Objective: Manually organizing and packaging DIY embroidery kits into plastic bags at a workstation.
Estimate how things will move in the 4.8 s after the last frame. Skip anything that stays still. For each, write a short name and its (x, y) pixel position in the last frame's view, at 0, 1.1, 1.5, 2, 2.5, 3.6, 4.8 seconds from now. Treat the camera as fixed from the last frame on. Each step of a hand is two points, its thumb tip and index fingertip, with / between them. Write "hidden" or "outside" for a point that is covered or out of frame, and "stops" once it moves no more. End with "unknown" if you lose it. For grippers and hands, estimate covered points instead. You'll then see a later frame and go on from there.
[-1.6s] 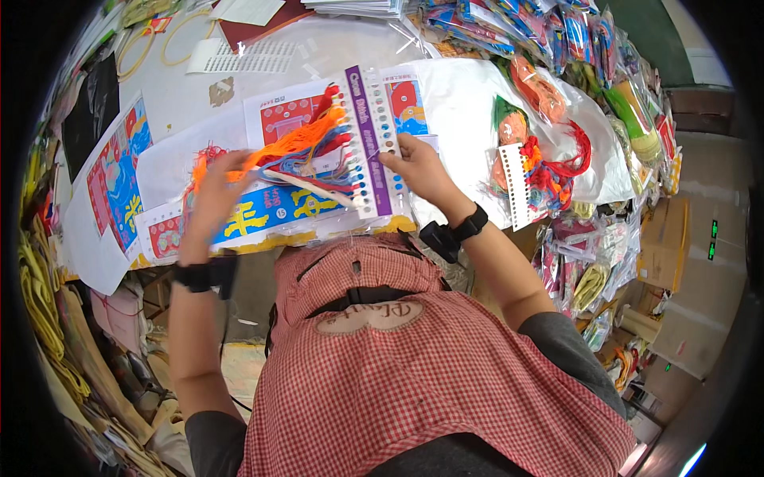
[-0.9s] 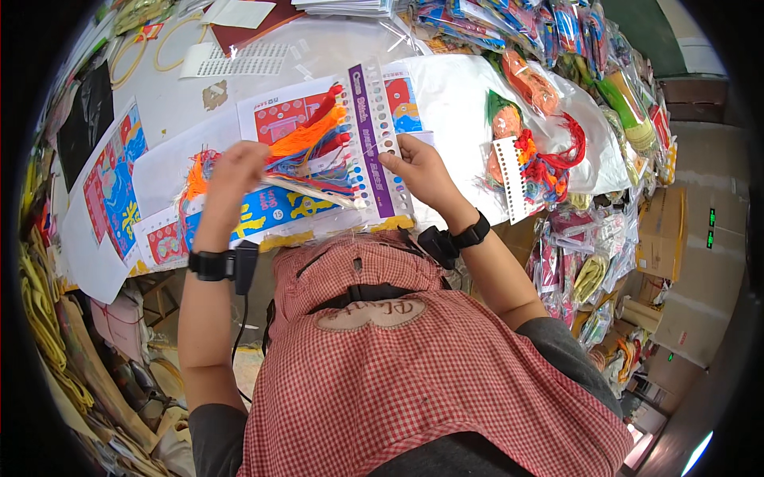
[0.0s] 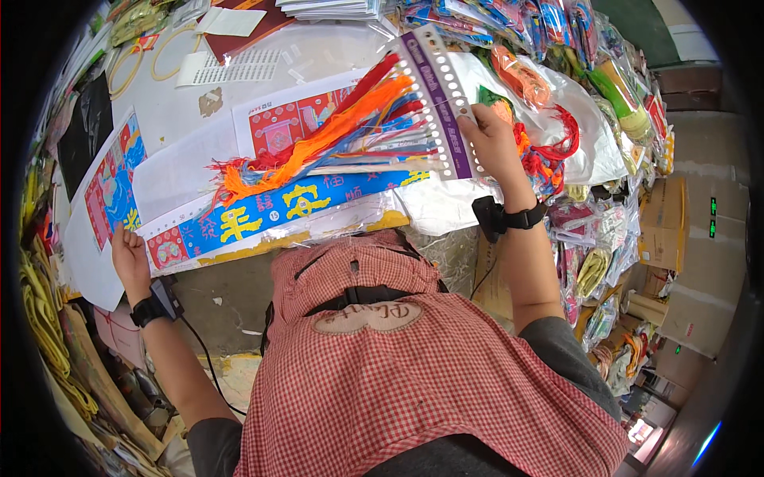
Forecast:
purple thread card with multicolored floss: (400, 119) (394, 94) (285, 57) (380, 98) (332, 134) (348, 128) (348, 128)
colorful printed embroidery canvas: (286, 200) (306, 205) (306, 205) (306, 205) (306, 205) (325, 144) (272, 219)
packet of peach and green thread: (498, 107) (498, 107) (498, 107) (498, 107) (498, 107) (464, 82) (303, 155)
left hand: (120, 222)/(123, 228) (204, 144)/(202, 146) (331, 123)/(329, 81) (201, 226)/(208, 221) (171, 220)/(172, 215) (231, 241)/(238, 242) (269, 245)/(272, 239)
right hand: (461, 120)/(464, 120) (467, 95)/(462, 83) (381, 29)/(378, 16) (458, 93)/(458, 92) (390, 136)/(392, 139) (471, 87)/(469, 74) (359, 188)/(360, 182)

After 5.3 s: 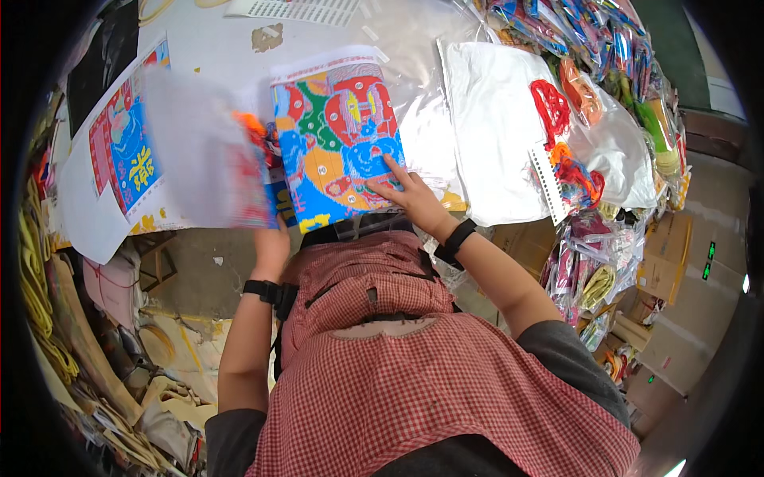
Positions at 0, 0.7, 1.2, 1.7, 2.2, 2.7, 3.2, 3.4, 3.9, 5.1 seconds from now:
purple thread card with multicolored floss: (257, 134) hidden hidden hidden hidden hidden hidden hidden hidden (438, 138)
colorful printed embroidery canvas: (322, 149) (333, 142) (323, 142) (307, 134) (389, 147) (456, 196) (464, 182) (464, 184) (465, 184) (511, 132)
clear plastic packaging bag: (412, 107) (412, 107) (412, 107) (412, 107) (388, 107) (374, 108) (381, 85) (367, 85) (362, 78) (433, 17)
left hand: (280, 215)/(275, 198) (300, 216)/(303, 178) (328, 226)/(322, 188) (331, 162)/(310, 124) (292, 167)/(300, 126) (370, 160)/(366, 131) (345, 152)/(347, 133) (337, 137)/(337, 129) (355, 116)/(353, 116) (497, 212)/(505, 187)
right hand: (404, 194)/(372, 182) (406, 179)/(404, 180) (390, 178)/(404, 176) (337, 158)/(344, 132) (442, 112)/(448, 78) (492, 196)/(494, 186) (471, 200)/(472, 186) (468, 200)/(468, 187) (480, 183)/(479, 175) (499, 197)/(501, 185)

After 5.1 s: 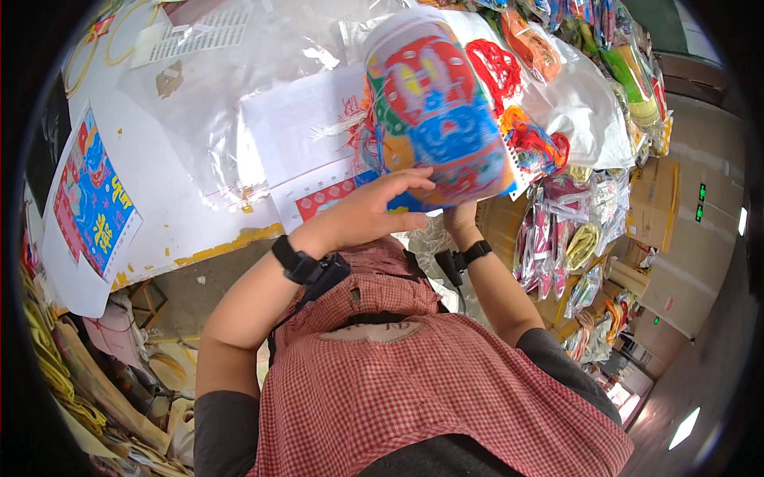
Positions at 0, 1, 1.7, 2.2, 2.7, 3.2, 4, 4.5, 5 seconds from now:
purple thread card with multicolored floss: (362, 131) (376, 109) (402, 111) (486, 90) (512, 31) (462, 93) (394, 147) stops
colorful printed embroidery canvas: (418, 125) (378, 185) (390, 203) (390, 203) (390, 203) (390, 203) (390, 203) (370, 199) (360, 217)
packet of peach and green thread: hidden (381, 91) (349, 114) (313, 82) (167, 62) stops
paper pattern sheet with red picture: hidden (513, 133) (490, 139) (490, 139) (490, 139) (490, 139) (490, 139) (490, 139) (519, 144)
left hand: (417, 220)/(428, 186) (249, 199)/(261, 197) (334, 157)/(316, 131) (299, 95)/(285, 94) outside (295, 190)/(319, 155) (244, 154)/(250, 152) (214, 202)/(217, 204) (214, 222)/(220, 215)
right hand: (444, 180)/(446, 165) (491, 172)/(466, 169) (400, 128)/(412, 126) (564, 144)/(557, 141) (619, 141)/(622, 118) (544, 131)/(535, 124) (453, 182)/(448, 182) (437, 205)/(437, 207) (420, 205)/(421, 193)

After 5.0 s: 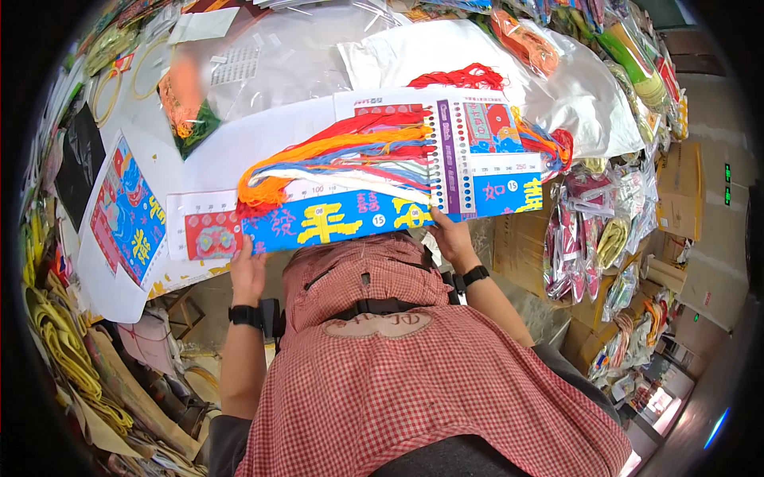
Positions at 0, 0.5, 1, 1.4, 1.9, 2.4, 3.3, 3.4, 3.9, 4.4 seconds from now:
purple thread card with multicolored floss: (400, 157) (344, 146) (340, 151) (359, 147) (256, 186) (256, 186) hidden hidden hidden hidden
colorful printed embroidery canvas: (352, 212) (317, 207) (310, 201) (317, 199) (326, 192) (258, 193) (251, 185) (258, 179) (277, 167) (263, 171)
packet of peach and green thread: (187, 105) (187, 105) (172, 109) (261, 141) (304, 153) hidden hidden hidden hidden hidden
paper pattern sheet with red picture: (477, 125) (390, 90) (385, 90) (396, 92) (367, 92) hidden hidden hidden hidden hidden
left hand: (244, 236)/(249, 231) (230, 228)/(236, 235) (183, 135)/(160, 136) (276, 190)/(245, 176) (346, 204)/(316, 173) (240, 267)/(239, 274) (290, 242)/(293, 214) (297, 246)/(293, 216) (316, 244)/(307, 215) (322, 203)/(306, 171)
right hand: (434, 210)/(435, 199) (395, 191)/(396, 184) (392, 192)/(395, 185) (396, 191)/(399, 185) (389, 193)/(390, 175) (374, 204)/(339, 203) (362, 214)/(360, 200) (373, 198)/(375, 193) (387, 187)/(401, 200) (364, 155)/(379, 146)

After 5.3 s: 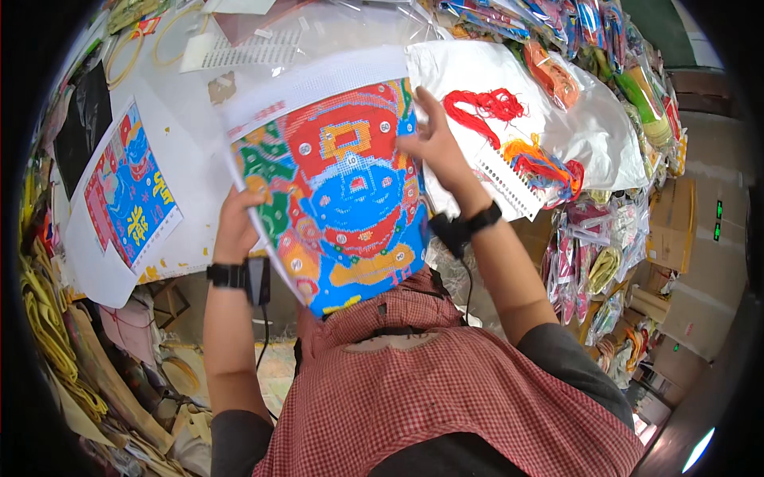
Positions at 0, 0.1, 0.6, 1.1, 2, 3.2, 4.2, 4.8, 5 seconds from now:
colorful printed embroidery canvas: (334, 185) (362, 193) (395, 217) (387, 210) (361, 224) (356, 199) (362, 184) (361, 185) (358, 180)
clear plastic packaging bag: (310, 42) (310, 42) (310, 42) (356, 87) (329, 99) (318, 93) (336, 107) (350, 145) (356, 157)
left hand: (262, 197)/(268, 164) (309, 181)/(304, 161) (362, 168)/(340, 160) (319, 122)/(318, 118) (349, 142)/(347, 135) (277, 187)/(274, 190) (323, 180)/(310, 184) (320, 215)/(321, 203) (330, 245)/(328, 232)
right hand: (395, 141)/(409, 101) (405, 156)/(397, 143) (430, 204)/(447, 185) (424, 188)/(438, 166) (372, 168)/(381, 161) (401, 138)/(400, 137) (408, 146)/(407, 155) (419, 179)/(407, 181) (434, 210)/(422, 209)

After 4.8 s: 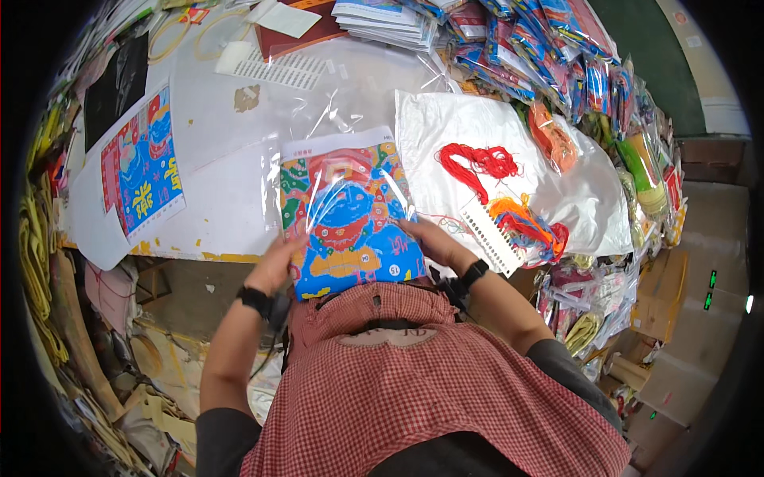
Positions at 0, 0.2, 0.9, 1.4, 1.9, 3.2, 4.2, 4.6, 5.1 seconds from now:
colorful printed embroidery canvas: (349, 217) (346, 211) (346, 204) (348, 151) (345, 158) (345, 159) (347, 163) outside (591, 18)
clear plastic packaging bag: (344, 179) (345, 191) (344, 191) (347, 170) (343, 183) (347, 174) (347, 163) outside (591, 18)
left hand: (306, 236)/(310, 226) (310, 265)/(311, 253) (306, 253)/(305, 241) (303, 232)/(297, 219) (310, 271)/(313, 273) (289, 264)/(293, 247) (293, 219)/(295, 222) (294, 217)/(291, 220) (219, 194)/(194, 187)
right hand: (401, 221)/(391, 221) (409, 251)/(401, 250) (395, 256)/(398, 218) (405, 218)/(415, 183) (363, 227)/(354, 202) (445, 255)/(438, 242) (385, 158)/(378, 145) (621, 25)/(641, 17) (460, 193)/(472, 183)

